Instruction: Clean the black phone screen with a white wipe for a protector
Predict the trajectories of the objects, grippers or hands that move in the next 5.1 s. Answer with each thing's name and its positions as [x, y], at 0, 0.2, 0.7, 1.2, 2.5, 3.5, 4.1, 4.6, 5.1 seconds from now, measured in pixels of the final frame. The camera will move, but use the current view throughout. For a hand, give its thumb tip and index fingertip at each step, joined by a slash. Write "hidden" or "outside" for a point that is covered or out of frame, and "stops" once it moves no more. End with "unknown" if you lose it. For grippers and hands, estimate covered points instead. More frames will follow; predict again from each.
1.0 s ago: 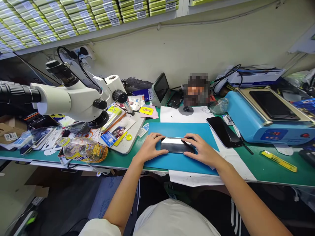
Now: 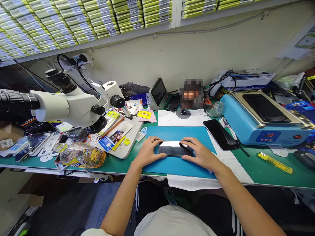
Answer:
white wipe: [227, 158] [227, 158] [227, 158] [227, 158] [176, 146] [167, 145] [181, 149] [165, 146] [181, 149]
right hand: [182, 155]/[178, 143] [182, 155]/[178, 143] [182, 155]/[179, 142] [185, 150]/[181, 141] [172, 155]/[168, 153] [168, 153]/[160, 150] [183, 153]/[174, 151] [167, 156]/[159, 154] [185, 153]/[176, 151]

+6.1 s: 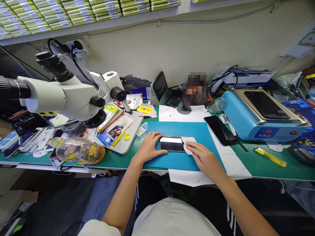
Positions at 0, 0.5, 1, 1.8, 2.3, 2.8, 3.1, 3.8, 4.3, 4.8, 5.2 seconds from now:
white wipe: [188, 144] [171, 136] [187, 138] [191, 145] [181, 139] [177, 136] [179, 144] [176, 143] [174, 142] [171, 141] [170, 140]
right hand: [194, 151]/[183, 146] [170, 146]/[163, 137] [189, 148]/[180, 139] [195, 156]/[185, 146] [181, 151]/[171, 141] [179, 146]/[168, 137] [182, 156]/[171, 146] [168, 157]/[167, 144] [164, 157]/[165, 145] [163, 158]/[163, 145] [164, 161]/[162, 144]

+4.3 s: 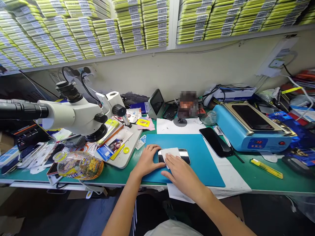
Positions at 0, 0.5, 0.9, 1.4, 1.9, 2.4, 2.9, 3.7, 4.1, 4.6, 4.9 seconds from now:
white wipe: [170, 154] [168, 154] [167, 152] [180, 155] [169, 153] [170, 150] [178, 150] [170, 154] [167, 160] stops
black phone: [175, 156] [175, 156] [176, 156] [170, 157] [178, 156] [177, 156] [169, 156] [179, 156] [177, 156] stops
left hand: [164, 163]/[162, 150] [163, 163]/[162, 149] [163, 163]/[162, 150] [165, 163]/[162, 149] [162, 156]/[162, 149] [163, 156]/[162, 149] [162, 156]/[162, 149] [161, 155]/[162, 150] stops
right hand: [161, 170]/[162, 157] [160, 171]/[160, 158] [161, 174]/[159, 156] [173, 178]/[172, 156] [162, 179]/[161, 157] [160, 175]/[161, 153] [170, 174]/[169, 153] [164, 173]/[162, 159] [175, 153]/[172, 149] [181, 128]/[183, 127] [178, 136]/[178, 133]

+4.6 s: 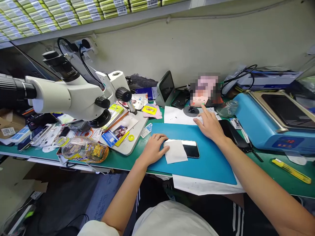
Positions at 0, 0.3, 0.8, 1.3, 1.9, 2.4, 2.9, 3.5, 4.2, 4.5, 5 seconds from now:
white wipe: [175, 151] [175, 151] [189, 149] [186, 146] [185, 154] [190, 153] [190, 149] [191, 147] [187, 151] [202, 153] [234, 154]
black phone: [185, 149] [186, 149] [177, 149] [175, 149] [176, 148] [179, 149] stops
left hand: [169, 146]/[169, 140] [169, 146]/[169, 140] [163, 142]/[167, 138] [170, 152]/[169, 140] [171, 153]/[170, 140] stops
right hand: [194, 119]/[196, 117] [191, 128]/[190, 125] [178, 167]/[181, 146] [180, 161]/[181, 143] [175, 169]/[177, 148] [189, 161]/[183, 148] [194, 157]/[185, 148] [195, 156]/[185, 148] [187, 158]/[180, 150] [204, 159]/[197, 152] [237, 159]/[228, 149]

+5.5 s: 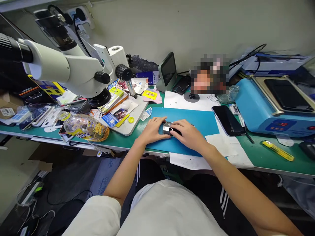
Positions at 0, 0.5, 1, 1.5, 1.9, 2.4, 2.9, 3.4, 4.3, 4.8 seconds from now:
white wipe: [221, 144] [221, 144] [221, 144] [221, 144] [221, 144] [221, 144] [221, 144] [221, 144] [216, 142] [215, 141]
black phone: [172, 129] [177, 129] [179, 129] [179, 129] [179, 128] [179, 129] [180, 129] stops
clear glass screen protector: hidden hidden hidden hidden hidden hidden [180, 127] [180, 127] [181, 116] [181, 116]
left hand: [171, 136]/[169, 117] [170, 136]/[169, 116] [170, 136]/[169, 116] [170, 136]/[170, 116] [170, 136]/[170, 115] [170, 136]/[170, 115] [171, 137]/[170, 116] [170, 129]/[169, 120] [169, 128]/[170, 126] [172, 132]/[172, 124]
right hand: [173, 131]/[170, 129] [166, 122]/[165, 124] [163, 123]/[165, 124] [161, 124]/[164, 123] [160, 125]/[164, 123] [161, 125]/[164, 123] [165, 124]/[165, 124] [185, 131]/[184, 125] [214, 145]/[214, 138] [216, 148]/[212, 145]

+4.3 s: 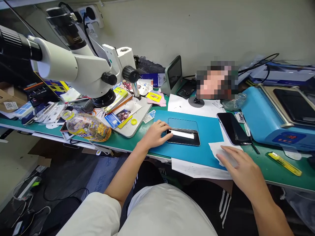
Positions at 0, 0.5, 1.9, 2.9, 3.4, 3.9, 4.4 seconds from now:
white wipe: [220, 151] [220, 151] [195, 140] [174, 135] [173, 129] [173, 127] [195, 136]
left hand: [172, 133]/[173, 131] [175, 138]/[175, 129] [174, 144]/[173, 124] [166, 133]/[168, 126] [165, 131]/[168, 124] [164, 131]/[168, 125] [170, 139]/[170, 128]
right hand: [218, 155]/[218, 146] [220, 158]/[216, 154] [185, 155]/[189, 138] [161, 157]/[168, 135] [161, 150]/[166, 129] [159, 146]/[164, 128] [186, 152]/[191, 132]

